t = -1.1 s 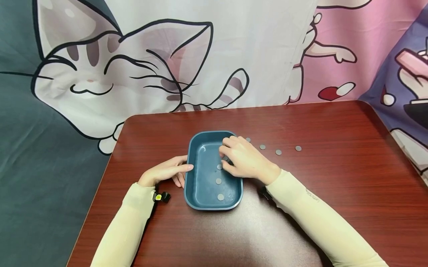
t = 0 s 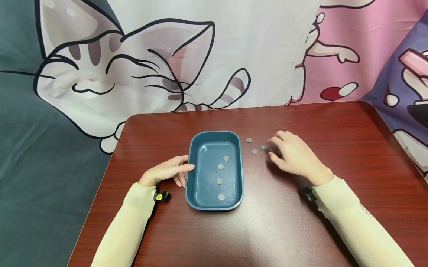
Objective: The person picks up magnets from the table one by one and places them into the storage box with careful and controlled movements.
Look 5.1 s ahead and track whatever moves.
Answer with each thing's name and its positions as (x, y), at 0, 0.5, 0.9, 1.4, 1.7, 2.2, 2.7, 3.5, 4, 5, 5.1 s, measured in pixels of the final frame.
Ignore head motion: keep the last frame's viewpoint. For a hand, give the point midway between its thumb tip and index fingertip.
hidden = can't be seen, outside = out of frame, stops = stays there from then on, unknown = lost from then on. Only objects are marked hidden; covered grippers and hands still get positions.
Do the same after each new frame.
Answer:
small round grey magnet: hidden hidden hidden hidden hidden hidden hidden hidden (297, 154) (256, 160) (252, 160)
right hand: (270, 148) (293, 147) (302, 148) (302, 153) (304, 154) (304, 155) (302, 158) (300, 158) (299, 156) (258, 160) (254, 160)

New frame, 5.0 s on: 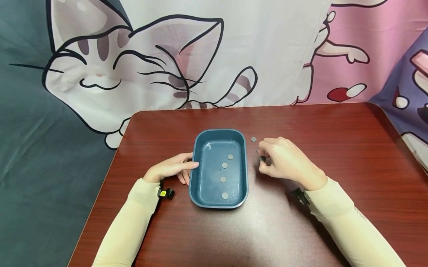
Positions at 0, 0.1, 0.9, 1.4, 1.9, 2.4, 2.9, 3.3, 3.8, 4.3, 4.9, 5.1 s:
small round grey magnet: (263, 159) (258, 159) (232, 168) hidden hidden hidden hidden hidden hidden (232, 175) stops
right hand: (264, 160) (260, 160) (232, 168) (231, 174) (229, 176) (228, 176) (226, 176) (227, 176) (225, 173) unknown

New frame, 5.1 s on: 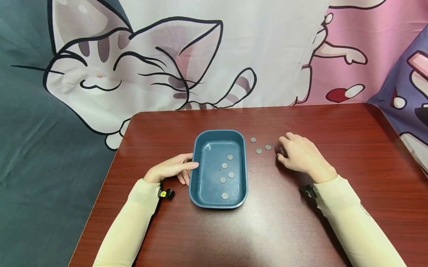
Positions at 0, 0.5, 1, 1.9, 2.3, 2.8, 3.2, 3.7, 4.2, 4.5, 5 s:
small round grey magnet: hidden hidden hidden hidden hidden hidden hidden hidden (265, 166) (262, 166) (247, 171)
right hand: (281, 152) (288, 154) (289, 158) (288, 166) (285, 167) (282, 166) (278, 167) (274, 167) (268, 167) (264, 168) (247, 173)

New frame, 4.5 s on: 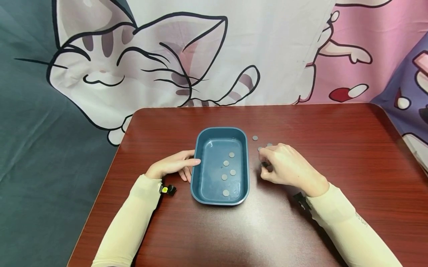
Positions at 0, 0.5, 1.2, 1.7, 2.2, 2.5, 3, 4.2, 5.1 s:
small round grey magnet: (264, 165) (249, 169) hidden hidden hidden hidden hidden hidden (214, 188)
right hand: (266, 166) (250, 171) (222, 183) (212, 187) (212, 190) (212, 189) (210, 190) (212, 188) (221, 183)

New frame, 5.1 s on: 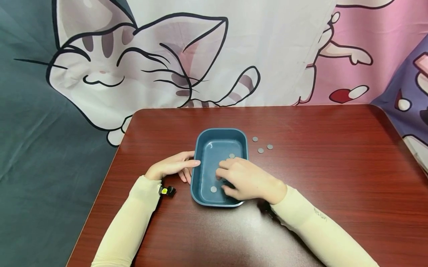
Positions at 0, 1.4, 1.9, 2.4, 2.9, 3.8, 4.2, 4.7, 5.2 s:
small round grey magnet: (270, 147) (270, 147) (270, 147) (271, 147) (270, 148) (269, 149) (256, 154) hidden hidden
right hand: (221, 184) (266, 149) (269, 149) (271, 150) (274, 154) (269, 152) (257, 155) (240, 167) (232, 179)

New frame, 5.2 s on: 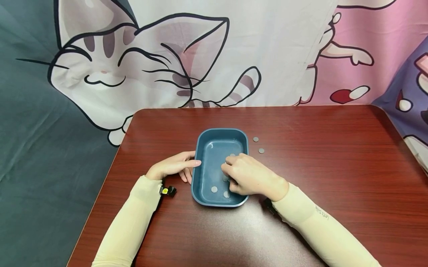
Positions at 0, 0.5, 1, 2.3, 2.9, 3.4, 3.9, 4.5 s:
right hand: (232, 179) (229, 186) (228, 188) (227, 187) (227, 183) (229, 179) (231, 171) (247, 151)

